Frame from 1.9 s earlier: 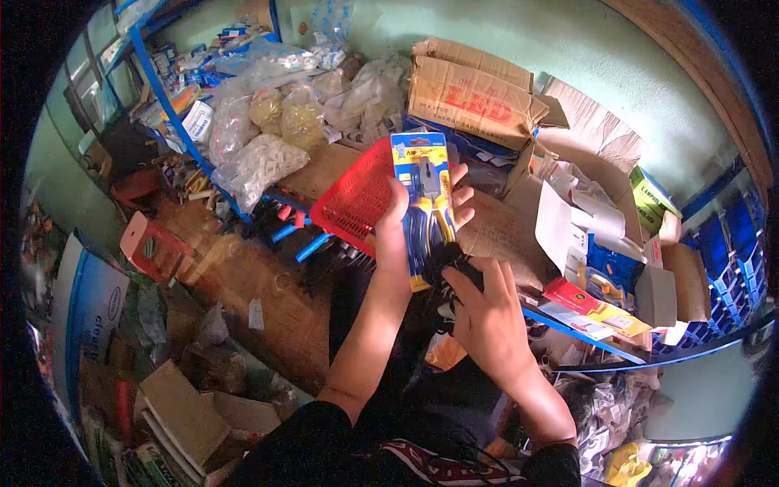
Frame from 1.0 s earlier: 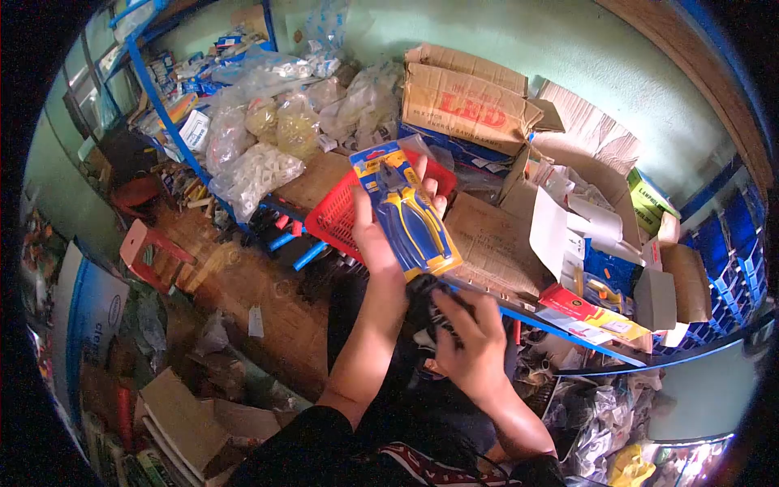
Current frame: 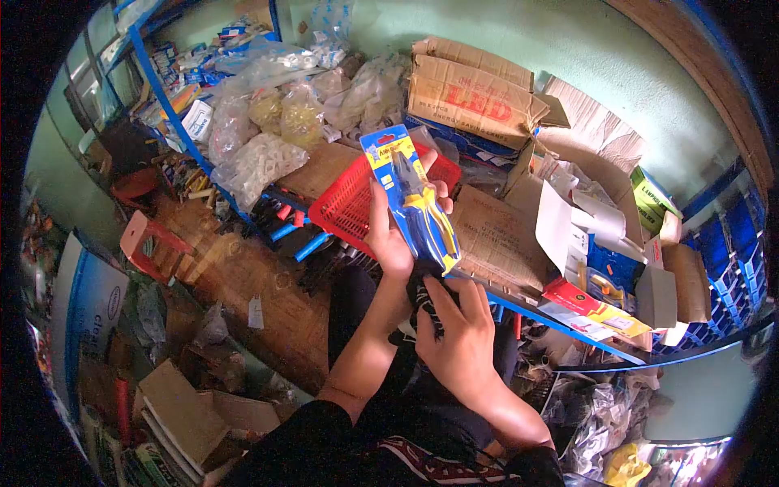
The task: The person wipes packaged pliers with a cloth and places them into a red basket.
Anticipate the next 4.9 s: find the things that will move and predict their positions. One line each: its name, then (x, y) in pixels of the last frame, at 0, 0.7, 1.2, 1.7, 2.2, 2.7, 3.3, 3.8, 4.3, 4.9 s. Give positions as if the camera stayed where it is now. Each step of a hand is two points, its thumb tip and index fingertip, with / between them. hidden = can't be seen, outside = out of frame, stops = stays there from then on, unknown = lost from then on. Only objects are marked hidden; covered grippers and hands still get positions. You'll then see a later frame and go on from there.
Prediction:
black cloth with white print: (426, 298) (427, 270) (433, 258) (464, 214) (624, 211) (656, 269) (674, 310) (676, 317) (681, 319) (691, 342)
packaged blue and yellow pliers: (411, 201) (429, 200) (427, 196) (405, 185) (385, 176) (366, 195) (379, 201) (376, 203) (374, 200) (372, 197)
left hand: (360, 186)/(413, 154) (392, 209)/(448, 179) (403, 207)/(434, 182) (449, 255)/(459, 224) (369, 129)/(411, 139) (381, 167)/(371, 171) (393, 191)/(384, 181) (388, 194)/(381, 183) (496, 162)/(491, 153) (608, 307)/(588, 277)
right hand: (428, 315)/(429, 279) (425, 281)/(432, 246) (437, 256)/(439, 229) (469, 177)/(474, 171) (667, 208)/(669, 191) (672, 280)/(692, 255) (688, 325)/(708, 308) (688, 328)/(708, 319) (697, 328)/(710, 320) (710, 351)/(711, 344)

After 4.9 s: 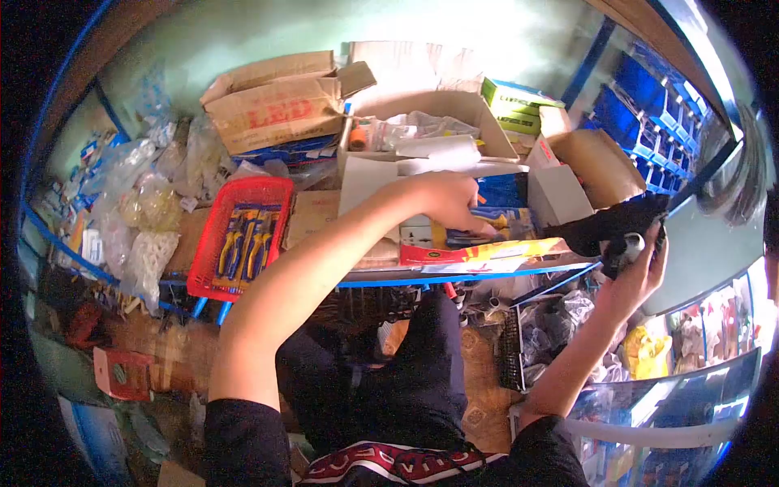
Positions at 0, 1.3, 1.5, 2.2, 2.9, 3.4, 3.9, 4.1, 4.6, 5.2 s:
black cloth with white print: (621, 229) (486, 194) (461, 213) (426, 233) (375, 237) (383, 160) (418, 70) (417, 62) (369, 72) (355, 172)
packaged blue and yellow pliers: (489, 225) (451, 160) (444, 144) (379, 143) (353, 150) (365, 149) (379, 146) (375, 155) (341, 207) (330, 216)
left hand: (489, 239)/(455, 218) (444, 180)/(441, 160) (433, 165)/(431, 155) (347, 145)/(403, 132) (327, 165)/(386, 149) (378, 189)/(398, 160) (382, 207)/(373, 148) (362, 220)/(378, 166) (298, 212)/(363, 208) (286, 225)/(347, 217)
right hand: (652, 229)/(651, 219) (485, 210)/(487, 176) (463, 231)/(464, 196) (432, 258)/(423, 222) (400, 259)/(371, 232) (385, 156)/(372, 121) (403, 49)/(403, 31) (415, 42)/(420, 24) (378, 59)/(366, 29) (369, 192)/(342, 159)

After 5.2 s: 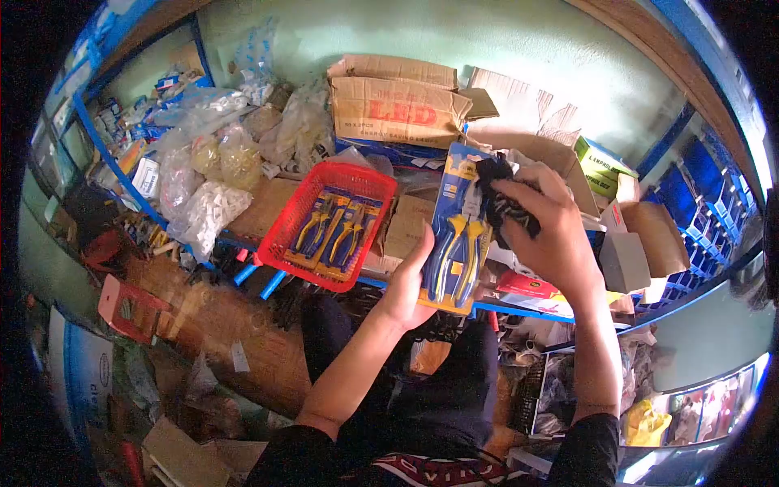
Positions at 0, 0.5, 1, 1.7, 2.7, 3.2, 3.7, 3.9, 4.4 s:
black cloth with white print: (505, 197) (529, 157) (502, 161) (589, 247) (653, 306) (654, 343) (625, 331) (589, 325) (568, 309)
packaged blue and yellow pliers: (463, 229) (456, 245) (446, 261) (313, 218) stops
blue plastic tool pouch: (575, 251) (575, 251) (575, 251) (575, 251) (575, 251) (575, 251) (572, 262) (582, 236) (565, 221)
left hand: (416, 224)/(471, 233) (408, 239)/(468, 252) (395, 259)/(451, 272) (301, 199)/(302, 200) (571, 240)/(570, 220) (568, 263)/(555, 233) (566, 259)/(559, 227) (561, 250)/(557, 222) (552, 203)/(553, 203)
right hand: (510, 218)/(500, 183) (541, 166)/(533, 129) (526, 169)/(504, 145) (607, 249)/(607, 233) (665, 330)/(671, 323) (656, 359)/(669, 354) (633, 344)/(641, 334) (592, 333)/(607, 321) (574, 313)/(585, 300)

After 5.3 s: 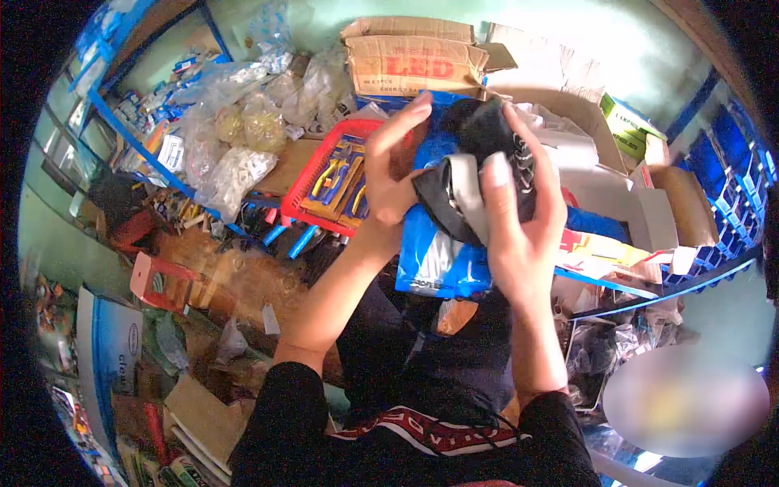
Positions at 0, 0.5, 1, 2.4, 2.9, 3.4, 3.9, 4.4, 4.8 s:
black cloth with white print: (477, 170) (447, 217) (443, 208) (446, 204) (433, 140) (420, 250) (437, 201) (417, 193) (469, 195)
blue plastic tool pouch: (441, 219) (426, 218) (440, 261) (442, 143) (434, 175) (397, 168) (464, 163) (440, 162) (437, 188)
left hand: (447, 186)/(421, 110) (373, 213)/(419, 197) (405, 231)/(442, 214) (381, 132)/(440, 116) (388, 157)/(427, 135) (353, 150)/(394, 135) (430, 182)/(457, 167) (398, 179)/(438, 169) (381, 156)/(436, 153)
right hand: (481, 169)/(511, 117) (442, 214)/(459, 183) (451, 228)/(444, 176) (428, 244)/(411, 202) (461, 169)/(437, 124) (446, 265)/(436, 229) (445, 211)/(446, 177) (434, 223)/(415, 190) (471, 212)/(461, 173)

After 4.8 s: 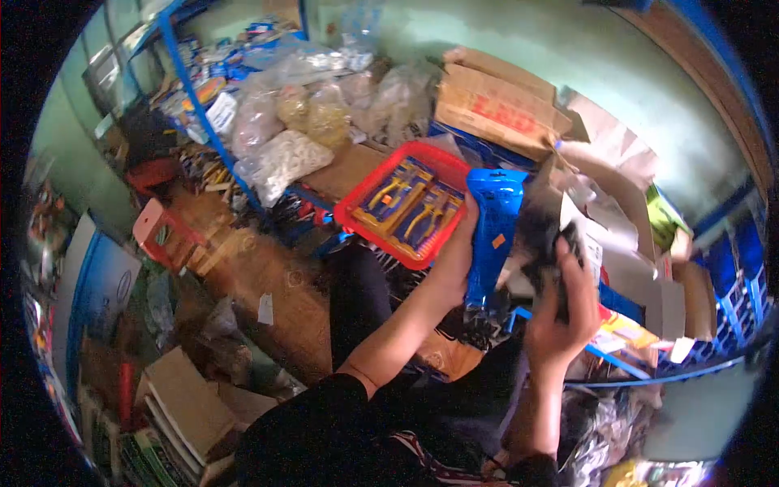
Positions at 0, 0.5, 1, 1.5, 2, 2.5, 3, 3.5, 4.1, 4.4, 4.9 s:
black cloth with white print: (548, 262) (458, 315) (501, 277) (482, 213) (478, 232) hidden hidden hidden (480, 274) (481, 246) (518, 296)
blue plastic tool pouch: (492, 237) (453, 207) (443, 190) (422, 211) stops
small black device with barcode label: hidden hidden hidden hidden hidden hidden (161, 31) (152, 24) (147, 133) (213, 173) (396, 162)
left hand: (464, 196)/(511, 208) (433, 165)/(471, 187) (455, 199)/(434, 180) (428, 169)/(403, 173) (122, 70)/(115, 85) (145, 28)/(144, 30) (163, 31)/(160, 33) (154, 27)/(150, 26) (143, 133)/(146, 129) (193, 167)/(208, 161) (391, 164)/(385, 155)
right hand: (541, 276)/(549, 241) (481, 332)/(468, 306) (508, 291)/(508, 264) (496, 203)/(495, 183) (483, 241)/(481, 225) (474, 252)/(488, 245) (454, 233)/(469, 224) (493, 273)/(501, 270) (483, 251)/(487, 242) (489, 246)/(489, 230) (540, 284)/(534, 266)

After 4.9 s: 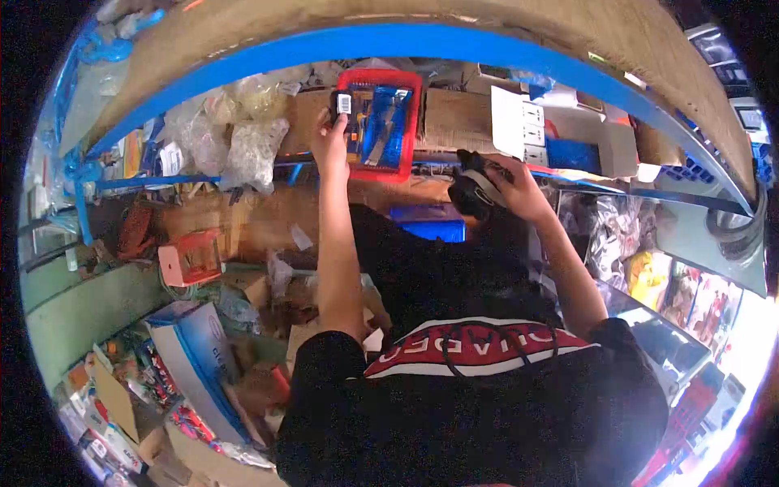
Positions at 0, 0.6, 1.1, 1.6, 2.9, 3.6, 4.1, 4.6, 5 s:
black cloth with white print: (477, 185) (494, 207) (533, 221) (563, 223) (562, 215) (466, 153) (422, 215) (404, 183) (453, 190)
blue plastic tool pouch: (572, 155) (572, 155) (572, 155) (572, 155) (586, 115) (447, 196) (387, 176) (382, 165) (409, 181)
small black device with barcode label: (342, 107) (361, 114) (297, 96) (317, 108) stops
left hand: (342, 117)/(331, 107) (371, 119)/(351, 101) (302, 94)/(286, 90) (530, 140)/(532, 120) (591, 113)/(586, 89) (420, 150)/(444, 122) (351, 168)/(391, 126) (355, 161)/(385, 148) (387, 167)/(420, 147)
right hand: (490, 173)/(483, 159) (506, 199)/(506, 181) (547, 222)/(549, 207) (580, 223)/(582, 210) (580, 217)/(580, 207) (452, 163)/(442, 146) (445, 215)/(427, 202) (408, 209)/(392, 202) (464, 191)/(457, 176)

